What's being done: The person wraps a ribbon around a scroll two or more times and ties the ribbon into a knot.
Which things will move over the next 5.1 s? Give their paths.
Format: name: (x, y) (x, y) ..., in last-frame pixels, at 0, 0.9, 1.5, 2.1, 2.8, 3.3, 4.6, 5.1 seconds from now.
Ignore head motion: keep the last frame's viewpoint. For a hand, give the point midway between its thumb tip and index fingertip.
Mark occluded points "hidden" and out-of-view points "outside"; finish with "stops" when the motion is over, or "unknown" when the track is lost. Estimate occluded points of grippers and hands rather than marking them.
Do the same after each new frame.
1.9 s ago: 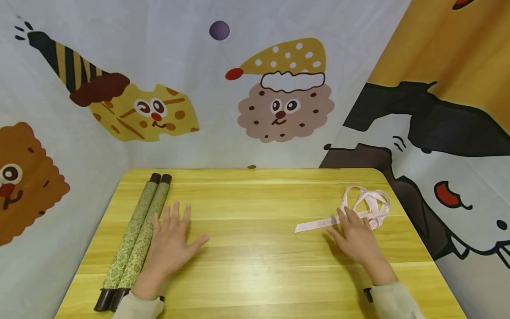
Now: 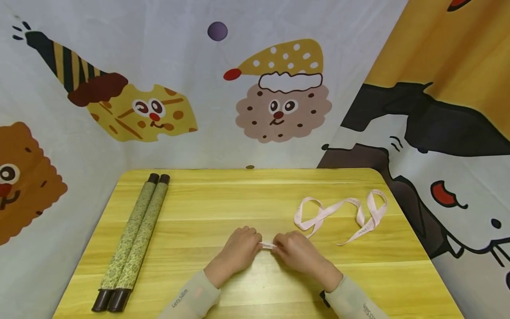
pink ribbon: (327, 211) (319, 222) (311, 230) (311, 235) (314, 244) (318, 243) (316, 238) (316, 238)
left hand: (261, 249) (198, 250) (212, 248) (208, 249) (203, 253) (178, 249) (147, 217) (138, 232)
right hand: (274, 249) (311, 240) (314, 239) (317, 241) (326, 243) (340, 239) stops

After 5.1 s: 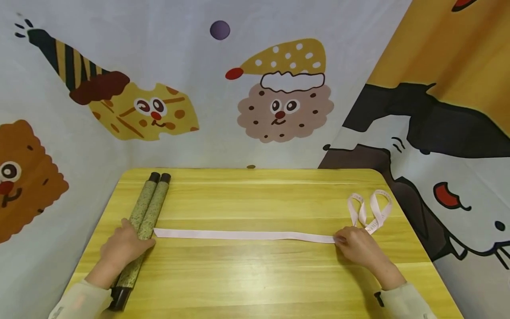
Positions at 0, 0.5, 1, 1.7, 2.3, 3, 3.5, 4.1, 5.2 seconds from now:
pink ribbon: (317, 238) (317, 238) (317, 239) (317, 238) (316, 238) (313, 238) (313, 238) (308, 237) (304, 238)
green patterned double-roll scroll: (137, 237) (136, 237) (147, 226) (199, 224) (243, 237) (255, 246) (261, 247) stops
left hand: (139, 230) (143, 244) (146, 224) (198, 220) (244, 235) (257, 240) (264, 240) (236, 234) (205, 236)
right hand: (338, 241) (336, 241) (336, 241) (335, 241) (334, 240) (331, 240) (331, 240) (318, 239) (315, 243)

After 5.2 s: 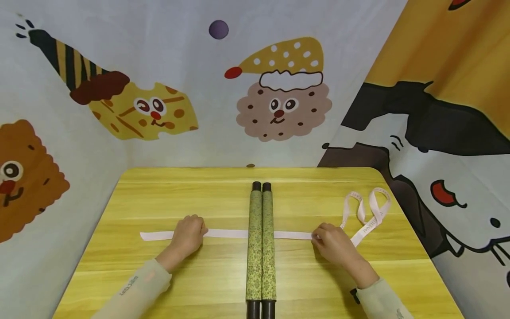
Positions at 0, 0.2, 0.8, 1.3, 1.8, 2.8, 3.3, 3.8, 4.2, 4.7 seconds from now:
pink ribbon: (303, 236) (301, 235) (290, 236) (284, 236) (282, 235) (277, 236) stops
left hand: (205, 235) (194, 235) (163, 232) (212, 236) (207, 239) (168, 233) (168, 235) (177, 231) (204, 234) (204, 236)
right hand: (314, 241) (316, 241) (322, 240) (313, 237) (313, 239) (333, 237) (363, 236) (361, 240) (334, 240) (324, 239)

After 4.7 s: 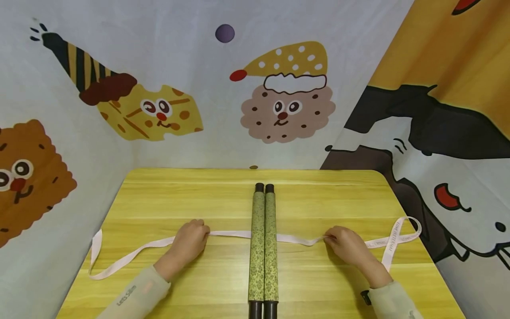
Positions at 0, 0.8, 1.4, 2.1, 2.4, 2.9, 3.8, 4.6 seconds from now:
pink ribbon: (278, 237) (278, 238) (278, 236) (279, 235) (279, 235) (269, 217) (266, 218) (270, 220)
left hand: (207, 237) (222, 217) (238, 212) (246, 213) (251, 215) (265, 214) (271, 220) (265, 220)
right hand: (327, 241) (321, 233) (313, 219) (298, 214) (292, 217) (274, 213) (268, 216) (290, 226)

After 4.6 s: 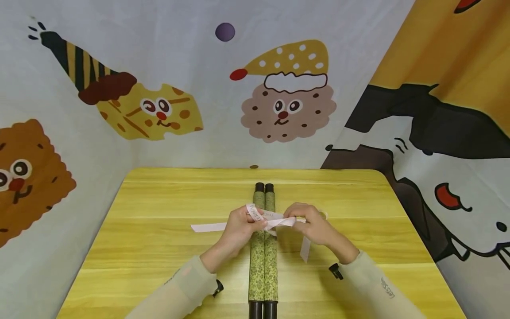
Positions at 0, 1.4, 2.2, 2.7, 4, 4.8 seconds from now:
pink ribbon: (271, 220) (265, 218) (262, 215) (260, 217) (268, 219) (268, 218)
left hand: (266, 220) (267, 219) (231, 184) (202, 182) (268, 220) (267, 220)
right hand: (291, 226) (259, 225) (268, 229) (268, 229) (267, 228) (269, 222)

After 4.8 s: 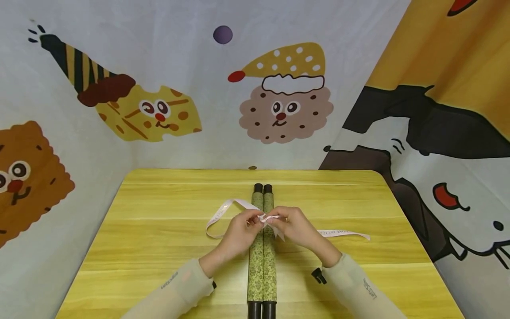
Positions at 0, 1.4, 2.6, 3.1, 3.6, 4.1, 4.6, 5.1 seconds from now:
pink ribbon: (266, 219) (265, 222) (267, 221) (271, 222) (269, 225) (268, 227) stops
left hand: (266, 221) (261, 229) (258, 229) (251, 232) (240, 235) (223, 236) (213, 225) (205, 223)
right hand: (267, 223) (268, 219) (273, 222) (283, 221) (291, 219) (296, 221) (300, 224) (302, 225)

